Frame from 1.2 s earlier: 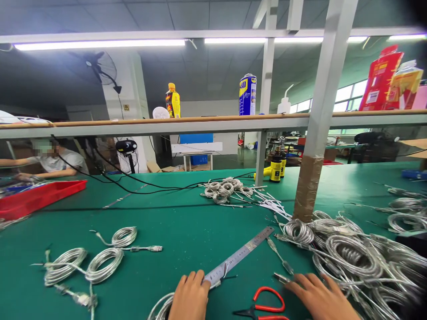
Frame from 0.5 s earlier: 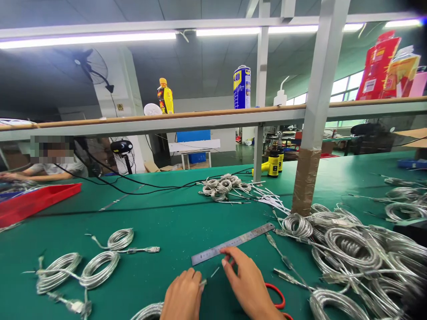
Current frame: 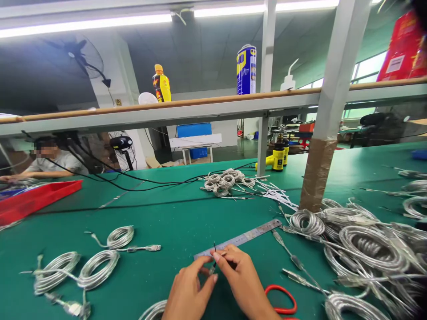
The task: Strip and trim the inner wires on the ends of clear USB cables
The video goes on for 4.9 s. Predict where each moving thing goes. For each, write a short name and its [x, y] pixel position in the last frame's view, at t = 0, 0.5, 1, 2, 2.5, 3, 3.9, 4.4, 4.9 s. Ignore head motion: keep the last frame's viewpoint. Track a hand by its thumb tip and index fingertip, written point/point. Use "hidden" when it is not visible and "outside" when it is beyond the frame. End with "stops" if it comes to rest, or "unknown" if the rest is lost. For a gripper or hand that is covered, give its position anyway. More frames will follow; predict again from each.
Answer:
left hand: [213, 271]/[217, 269] [214, 257]/[221, 264] [218, 270]/[225, 276] [208, 250]/[213, 261] [213, 255]/[217, 259] [214, 257]/[215, 260] [209, 252]/[211, 255] [209, 248]/[212, 251] [212, 252]/[213, 259]
right hand: [215, 250]/[212, 271] [213, 250]/[208, 250] [213, 255]/[211, 264] [198, 277]/[206, 284] [211, 252]/[207, 254] [213, 248]/[209, 258] [202, 273]/[202, 260] [231, 274]/[228, 280] unknown

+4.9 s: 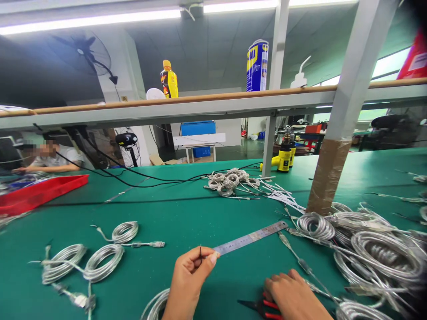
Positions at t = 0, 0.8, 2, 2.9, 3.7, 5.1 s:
red-handled scissors: hidden [241, 282] [243, 275] [257, 286] stops
left hand: [219, 252]/[220, 259] [220, 257]/[221, 266] [220, 254]/[221, 263] [220, 249]/[221, 261] [208, 244]/[205, 255] [212, 257]/[213, 269]

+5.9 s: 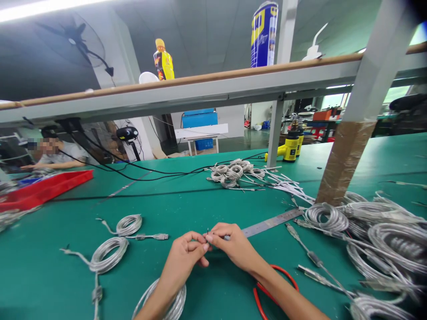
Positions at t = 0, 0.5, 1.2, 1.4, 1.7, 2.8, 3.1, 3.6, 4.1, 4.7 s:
red-handled scissors: [268, 286] [268, 286] [268, 286] [268, 286] [268, 286] [254, 272] [249, 253] [247, 270] [245, 273] [243, 275]
coiled clear USB cable: [160, 300] [160, 298] [160, 299] [160, 299] [159, 300] [155, 294] stops
left hand: [211, 242]/[206, 245] [205, 236]/[209, 237] [208, 237]/[212, 238] [209, 238]/[213, 242] [209, 239]/[215, 240] [215, 244]/[220, 247] [214, 240]/[221, 246] [215, 243]/[221, 244] [217, 249]/[223, 256] [218, 251]/[222, 264]
right hand: [209, 237]/[206, 249] [204, 244]/[198, 235] [196, 256]/[208, 261] [196, 264]/[212, 263] [197, 262]/[201, 265] [259, 260]/[252, 260] [242, 246]/[239, 252] [229, 265]/[247, 270] [227, 266]/[246, 274] [223, 270]/[245, 276]

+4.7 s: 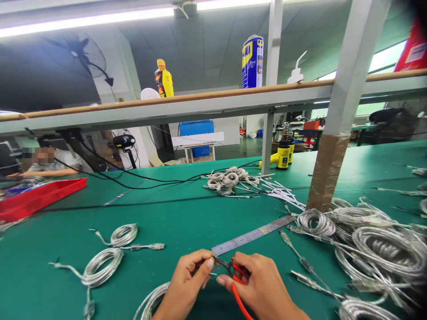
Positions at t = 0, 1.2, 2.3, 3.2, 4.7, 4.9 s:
red-handled scissors: [237, 278] [239, 276] [251, 299] [261, 300] stops
coiled clear USB cable: [154, 302] [157, 304] [104, 239] stops
coiled clear USB cable: [370, 311] [370, 311] [370, 311] [337, 287] [179, 302] [173, 302]
left hand: [214, 257]/[217, 270] [206, 245]/[212, 250] unknown
right hand: [218, 277]/[240, 282] [220, 272]/[240, 279] [254, 306]/[253, 296] [360, 311]/[307, 277] [225, 237]/[225, 251] [227, 236]/[224, 247]

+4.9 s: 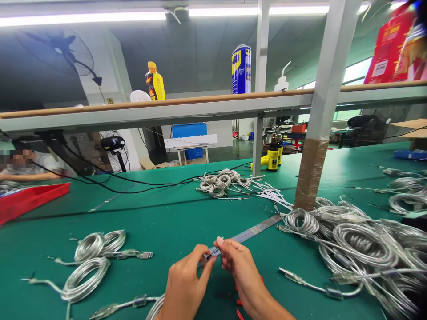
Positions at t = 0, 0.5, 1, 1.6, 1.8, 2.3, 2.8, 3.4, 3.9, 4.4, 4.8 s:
coiled clear USB cable: [162, 310] [175, 311] [169, 313] [171, 313] [173, 312] [170, 314] [170, 314] [170, 316] [170, 315] [171, 316] [162, 315]
left hand: [211, 258]/[212, 257] [212, 250]/[218, 262] [220, 257]/[219, 272] [210, 247]/[211, 252] [209, 245]/[211, 251] [209, 243]/[211, 253] [213, 247]/[214, 262] [213, 247]/[216, 259] [210, 246]/[215, 252] [214, 249]/[219, 250] [218, 255]/[225, 264]
right hand: [218, 239]/[215, 250] [212, 247]/[212, 260] [213, 243]/[205, 248] [201, 263]/[195, 272] [202, 267]/[198, 280] [211, 247]/[202, 250] [214, 244]/[211, 251] [220, 230]/[220, 243] [211, 243]/[207, 249] [216, 237]/[216, 246] [220, 244]/[217, 252]

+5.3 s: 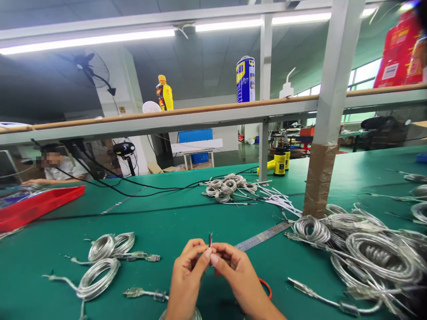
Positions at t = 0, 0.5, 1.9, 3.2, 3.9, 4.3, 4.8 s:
red-handled scissors: [265, 292] [265, 292] [245, 303] [240, 284] [239, 286] stops
left hand: [213, 249]/[217, 252] [214, 249]/[217, 251] [214, 248]/[219, 256] [217, 253]/[222, 265] [218, 254]/[220, 268] stops
right hand: [212, 254]/[208, 251] [206, 265]/[207, 271] [257, 290]/[245, 281] [223, 281]/[238, 285] [223, 280]/[246, 296] [222, 280]/[247, 296] [221, 278]/[243, 300]

